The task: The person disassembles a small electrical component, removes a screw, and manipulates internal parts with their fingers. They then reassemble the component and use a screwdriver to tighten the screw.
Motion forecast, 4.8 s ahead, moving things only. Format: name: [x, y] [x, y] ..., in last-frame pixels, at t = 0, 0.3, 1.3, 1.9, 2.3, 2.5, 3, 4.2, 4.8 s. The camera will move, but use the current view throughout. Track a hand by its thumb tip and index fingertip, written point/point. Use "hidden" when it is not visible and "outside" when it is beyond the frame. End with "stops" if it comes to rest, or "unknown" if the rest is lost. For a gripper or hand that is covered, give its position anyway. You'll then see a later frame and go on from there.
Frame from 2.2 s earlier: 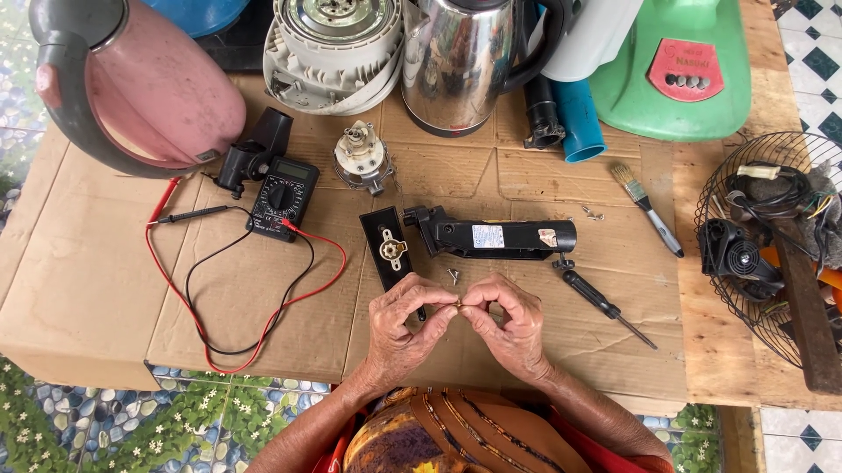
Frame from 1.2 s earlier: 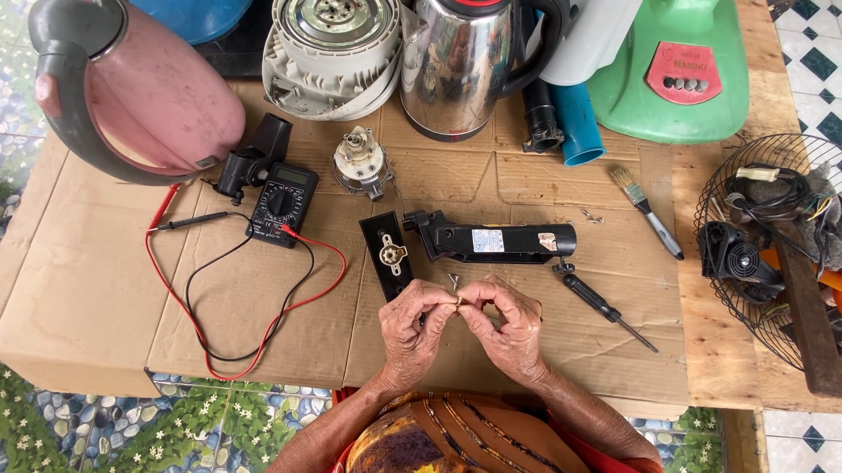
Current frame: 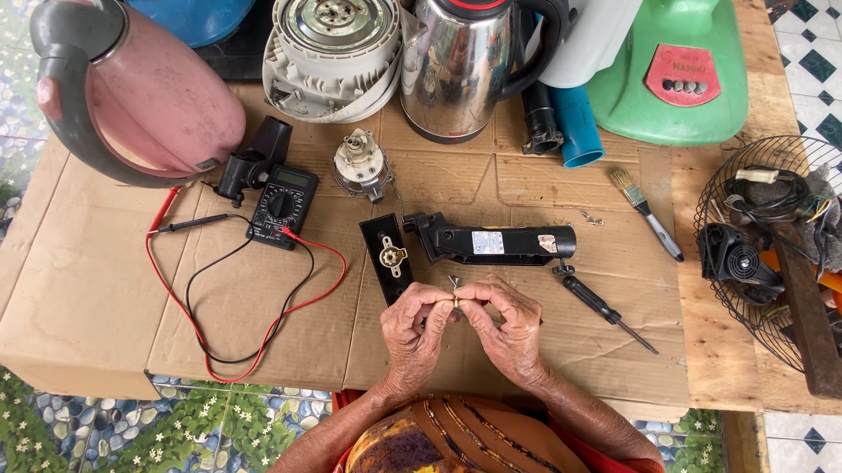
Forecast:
small brass switch contact: [455, 302] [455, 301] [447, 297] [440, 294] [434, 297] [430, 303] [415, 311] [405, 258] [403, 260]
left hand: [453, 306]/[451, 302] [453, 305]/[452, 300] [439, 302]/[441, 298] [435, 294]/[436, 297] [432, 297]/[434, 303] [432, 302]/[432, 306] [408, 304]/[413, 307] [388, 280]/[381, 252] [380, 285]/[346, 251]
right hand: [459, 309]/[462, 294] [458, 311]/[461, 292] [455, 294]/[452, 292] [447, 294]/[440, 290] [435, 298]/[429, 290] [430, 307]/[425, 299] [414, 315]/[420, 308] [406, 288]/[411, 285] [412, 287]/[415, 284]

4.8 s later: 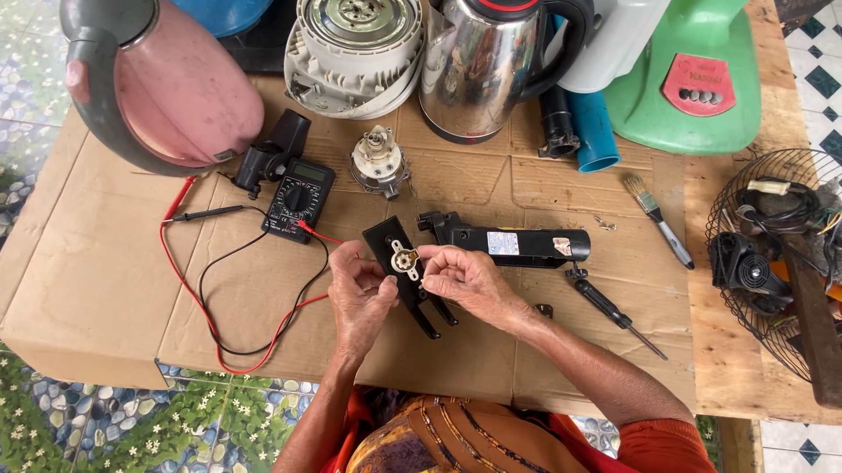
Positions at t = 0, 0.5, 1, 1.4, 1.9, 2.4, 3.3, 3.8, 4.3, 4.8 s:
black plastic housing with white rotary switch: [407, 269] [499, 252] [534, 250] [541, 237] [536, 247] [534, 251] [545, 259] [548, 260] [542, 257] [535, 255]
small brass switch contact: [417, 258] [514, 234] [546, 232] [553, 222] [543, 237] [537, 242] [542, 251] [540, 251] [540, 251] [532, 251]
left hand: [391, 281]/[359, 246] [487, 261]/[476, 237] [515, 255]/[505, 237] [523, 242]/[521, 206] [519, 251]/[512, 209] [522, 256]/[513, 214] [527, 262]/[519, 227] [524, 261]/[520, 230] [520, 262]/[515, 230] [519, 260]/[508, 226]
right hand: [426, 284]/[428, 282] [536, 252]/[536, 252] [553, 242]/[553, 241] [560, 226]/[559, 229] [554, 250]/[551, 243] [548, 255]/[547, 247] [548, 261]/[556, 247] [544, 252]/[544, 252] [547, 255]/[549, 253] [537, 253]/[546, 252]

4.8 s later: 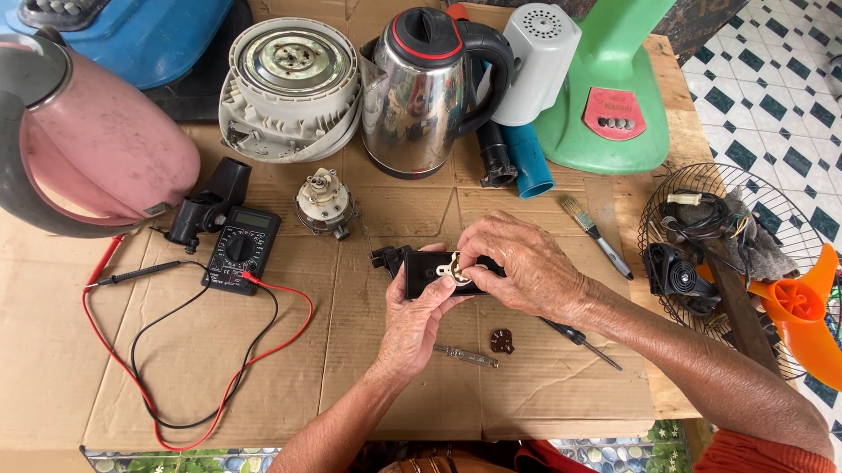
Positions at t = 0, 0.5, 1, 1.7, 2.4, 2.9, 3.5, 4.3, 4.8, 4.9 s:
black plastic housing with white rotary switch: [467, 275] [463, 274] [463, 276] [461, 280] [464, 283] [466, 287] [466, 285] [462, 286] stops
small brass switch contact: [460, 271] [457, 272] [459, 273] [455, 277] [459, 280] [461, 283] [459, 281] [457, 289] stops
right hand: [466, 272]/[473, 271] [466, 273]/[464, 271] [467, 275]/[465, 262] [465, 280]/[461, 260] [464, 289]/[463, 266] [469, 285]/[469, 266] [467, 285]/[465, 269] [459, 287]/[459, 282] [459, 294]/[458, 287] [465, 287]/[461, 284]

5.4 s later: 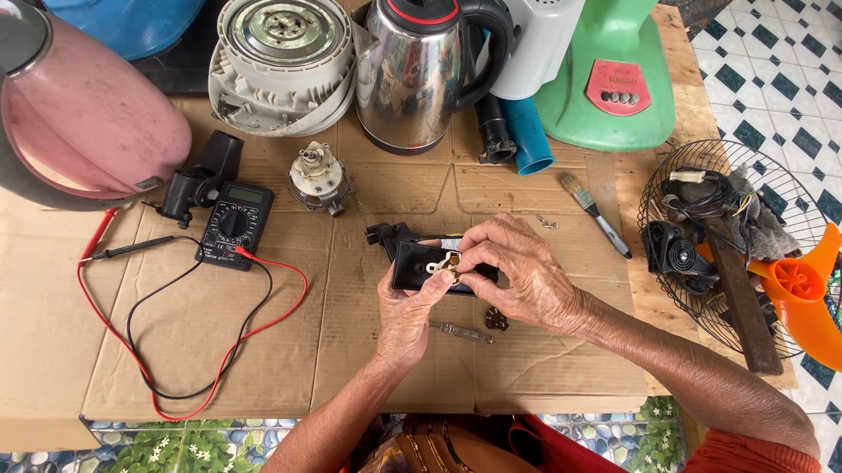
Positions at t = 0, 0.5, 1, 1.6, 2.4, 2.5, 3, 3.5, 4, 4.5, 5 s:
black plastic housing with white rotary switch: [455, 269] [455, 270] [454, 268] [454, 267] [420, 253] [424, 253] [429, 257] [433, 257] [433, 254] [420, 243] [426, 251]
small brass switch contact: [453, 269] [451, 268] [449, 267] [449, 266] [414, 251] [418, 252] [424, 255] [425, 252] [422, 247] [407, 238] [415, 249]
round brown switch cover with terminals: [496, 318] [496, 318] [496, 318] [496, 318] [496, 318] [496, 318] [480, 303] [484, 293] [500, 305] [520, 231] [467, 205]
left hand: [455, 274]/[436, 246] [454, 273]/[435, 247] [460, 281]/[435, 246] [464, 280]/[435, 243] [423, 257]/[395, 229] [426, 258]/[398, 229] [428, 262]/[410, 232] [426, 258]/[416, 229] [416, 252]/[414, 230] [396, 246]/[394, 225] [406, 253]/[402, 229]
right hand: [458, 271]/[458, 268] [456, 267]/[462, 268] [456, 264]/[461, 263] [456, 263]/[464, 266] [503, 312]/[496, 307] [497, 320]/[492, 312] [479, 314]/[482, 294] [476, 320]/[486, 297] [502, 324]/[496, 317] [505, 281]/[501, 269] [474, 254]/[469, 248]

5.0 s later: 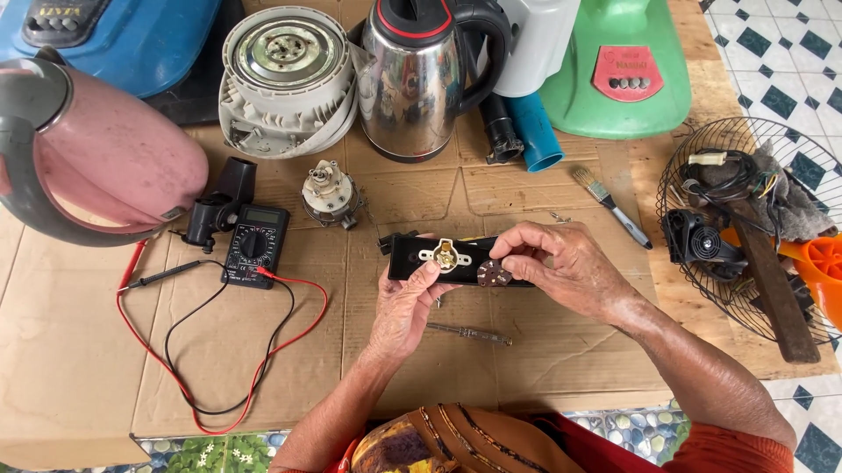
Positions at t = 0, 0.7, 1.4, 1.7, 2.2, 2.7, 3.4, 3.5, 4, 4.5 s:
black plastic housing with white rotary switch: [455, 260] [461, 273] [459, 278] [461, 277] [465, 280] [464, 277] [459, 278] stops
round brown switch cover with terminals: [493, 273] [476, 269] [470, 269] [442, 280] [446, 285] [448, 285] [440, 285] [437, 285] [433, 286] [438, 292]
left hand: [436, 264]/[430, 240] [441, 277]/[435, 251] [442, 285]/[432, 256] [444, 286]/[431, 258] [443, 283]/[434, 263] [465, 299]/[438, 258] [460, 293]/[435, 259] [457, 293]/[433, 260] [452, 286]/[429, 257] [444, 290]/[429, 260]
right hand: [505, 263]/[499, 257] [492, 254]/[489, 253] [498, 260]/[496, 247] [470, 267]/[464, 257] [470, 272]/[463, 265] [473, 273]/[467, 267] [461, 271]/[452, 265] [462, 271]/[451, 267] [456, 290]/[445, 267] [462, 290]/[446, 273]

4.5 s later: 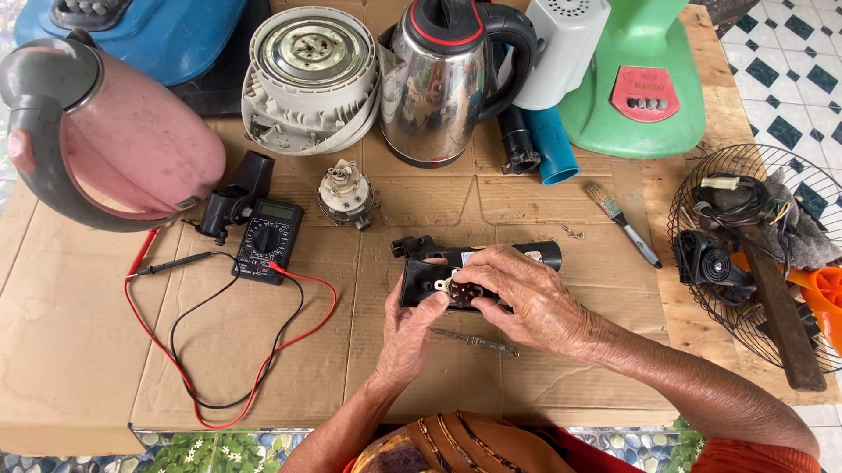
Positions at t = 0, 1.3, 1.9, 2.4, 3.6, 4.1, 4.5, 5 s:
black plastic housing with white rotary switch: [462, 288] [456, 300] [457, 305] [450, 300] [457, 305] [454, 305] stops
round brown switch cover with terminals: [464, 293] hidden hidden [449, 296] [456, 301] [453, 301] stops
left hand: [452, 295]/[438, 264] [455, 319]/[447, 286] [463, 311]/[452, 289] [457, 311]/[443, 289] [471, 318]/[459, 296] [467, 315]/[459, 294] [459, 319]/[448, 299] [468, 314]/[450, 297]
right hand: [471, 295]/[458, 278] [465, 299]/[450, 294] [472, 296]/[459, 303] [464, 301]/[464, 283] [459, 304]/[467, 298] [457, 299]/[468, 294] [452, 302]/[462, 299] [456, 303]/[462, 303]

